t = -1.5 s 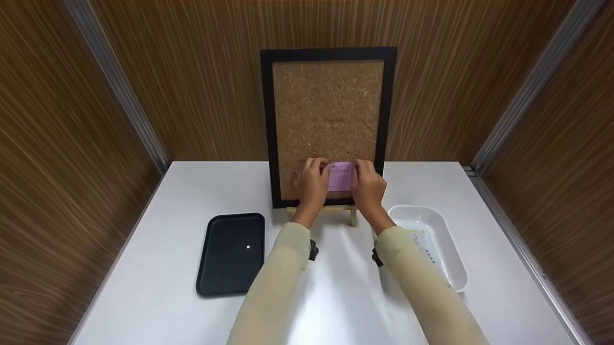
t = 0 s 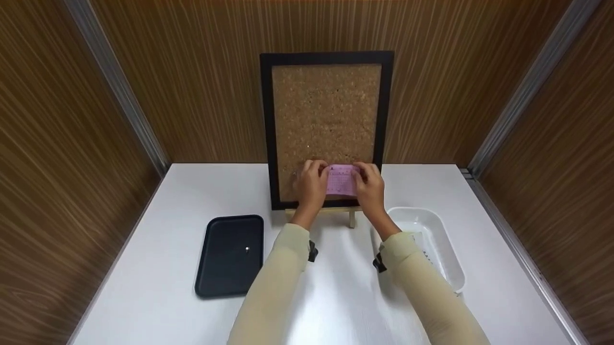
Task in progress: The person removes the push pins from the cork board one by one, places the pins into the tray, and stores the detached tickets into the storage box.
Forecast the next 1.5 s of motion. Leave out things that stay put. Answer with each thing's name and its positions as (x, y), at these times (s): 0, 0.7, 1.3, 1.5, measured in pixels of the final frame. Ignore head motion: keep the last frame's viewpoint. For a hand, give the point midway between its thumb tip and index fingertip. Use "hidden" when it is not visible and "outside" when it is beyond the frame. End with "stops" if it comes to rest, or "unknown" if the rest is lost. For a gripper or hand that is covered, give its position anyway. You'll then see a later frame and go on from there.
small gold push pin: (327, 168) (328, 168) (326, 171) (316, 176)
left hand: (333, 165) (335, 163) (332, 170) (323, 175)

